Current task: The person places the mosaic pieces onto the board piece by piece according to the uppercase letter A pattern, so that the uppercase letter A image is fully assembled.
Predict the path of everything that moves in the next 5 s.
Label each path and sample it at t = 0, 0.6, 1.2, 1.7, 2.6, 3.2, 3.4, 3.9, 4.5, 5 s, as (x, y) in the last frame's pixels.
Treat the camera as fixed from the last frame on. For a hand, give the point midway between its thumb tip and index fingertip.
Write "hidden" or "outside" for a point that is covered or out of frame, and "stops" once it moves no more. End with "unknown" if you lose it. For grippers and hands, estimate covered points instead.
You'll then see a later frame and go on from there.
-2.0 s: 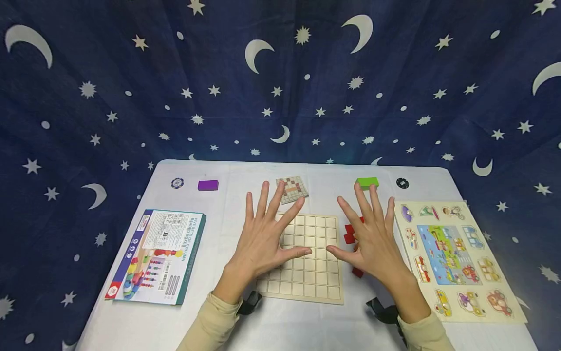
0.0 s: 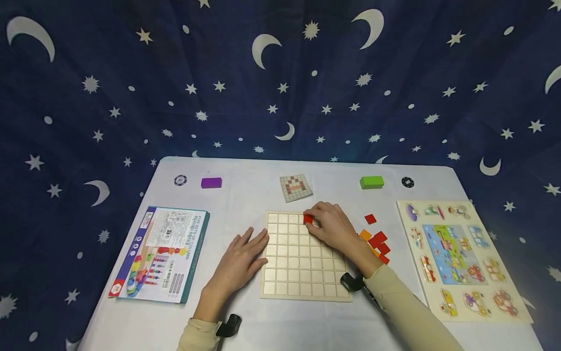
red square mosaic tile: (370, 219) (370, 219) (371, 218) (372, 217) (368, 216) (319, 229) stops
right hand: (308, 220) (304, 221) (343, 215) (376, 219) (368, 218) (319, 230) (316, 230) (321, 233) (386, 237) (387, 237)

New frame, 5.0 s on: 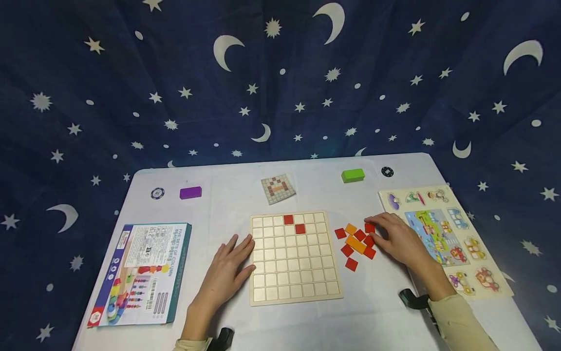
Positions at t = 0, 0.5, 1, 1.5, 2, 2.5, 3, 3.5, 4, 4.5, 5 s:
red square mosaic tile: (369, 227) (346, 226) (315, 237) stops
red square mosaic tile: (359, 235) (359, 235) (359, 235) (359, 235) (360, 235) (361, 235) (364, 230) (356, 232) (322, 247) (316, 250) (315, 250)
right hand: (372, 229) (347, 229) (316, 239) (314, 242) (326, 237) (364, 235) (367, 232) (358, 233) (324, 249) (316, 252) (316, 254)

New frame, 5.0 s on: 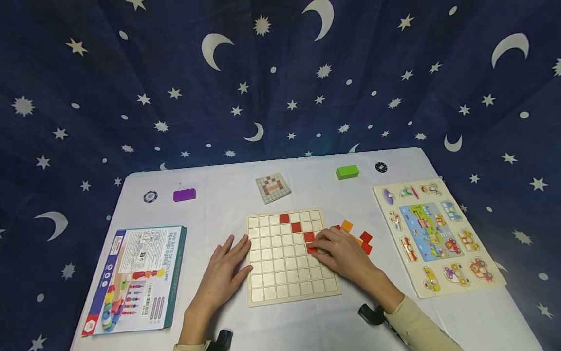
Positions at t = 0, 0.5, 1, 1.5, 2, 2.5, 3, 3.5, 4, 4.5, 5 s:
red square mosaic tile: (366, 237) (366, 236) (367, 234) (370, 233) (343, 238) (316, 259) stops
red square mosaic tile: (337, 227) (337, 227) (337, 227) (337, 227) (337, 227) (337, 227) (337, 227) (336, 229) (336, 230) (324, 224) (279, 227)
right hand: (313, 252) (351, 238) (369, 235) (373, 234) (345, 240) (316, 260) (314, 263) (331, 240) (337, 232) (325, 225) (279, 228)

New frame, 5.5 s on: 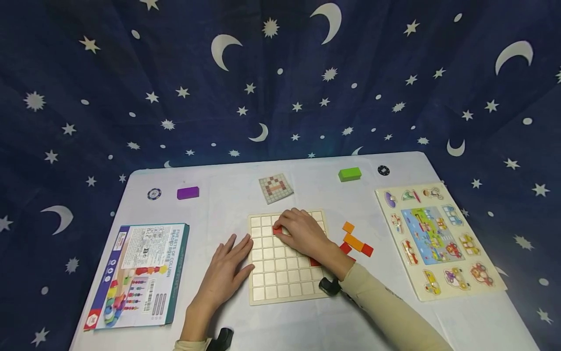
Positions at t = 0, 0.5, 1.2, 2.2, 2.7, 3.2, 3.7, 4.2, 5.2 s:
red square mosaic tile: hidden hidden (367, 249) (297, 234) (269, 241) stops
red square mosaic tile: (345, 248) (345, 248) (345, 248) (345, 248) (345, 248) (345, 248) (346, 247) (346, 247) (330, 240)
right hand: (276, 232) (305, 230) (366, 249) (297, 235) (267, 244) (270, 245) (324, 246) (348, 250) (329, 244)

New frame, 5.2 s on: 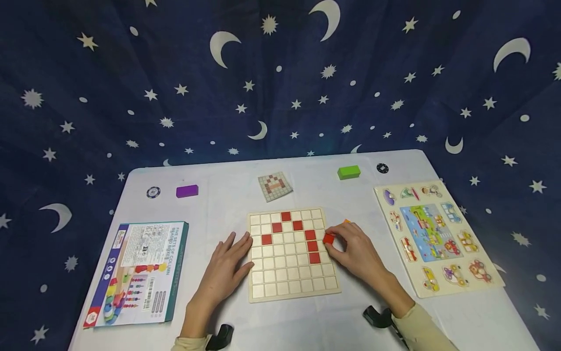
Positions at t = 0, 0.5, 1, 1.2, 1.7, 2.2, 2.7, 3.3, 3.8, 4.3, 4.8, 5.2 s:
red square mosaic tile: (329, 238) (272, 251) stops
red square mosaic tile: (349, 260) (349, 260) (349, 260) (349, 260) (350, 261) (349, 258) (326, 254) (276, 259) (268, 262) stops
right hand: (328, 241) (272, 254) (268, 257) (277, 257) (341, 257) (352, 260) (328, 255) (278, 260) (269, 265) (291, 252) (347, 225) (346, 225)

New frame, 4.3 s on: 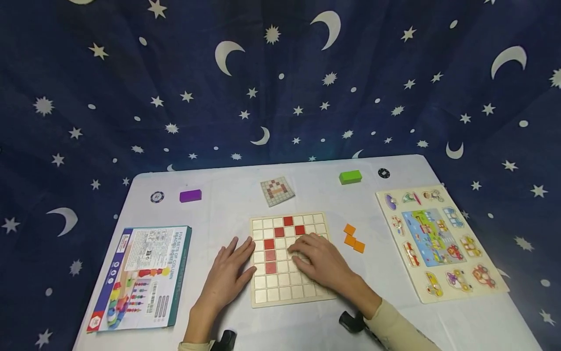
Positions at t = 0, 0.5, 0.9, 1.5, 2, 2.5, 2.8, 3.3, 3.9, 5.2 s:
orange square mosaic tile: (350, 229) (350, 229) (348, 229) (320, 235) (280, 254) stops
orange square mosaic tile: (351, 241) (351, 241) (351, 241) (351, 241) (351, 241) (351, 241) (351, 241) (350, 241) (350, 240) (293, 253)
right hand: (294, 256) (349, 229) (348, 229) (318, 237) (280, 256) (281, 257) (281, 256) (328, 240) (355, 244) (297, 253)

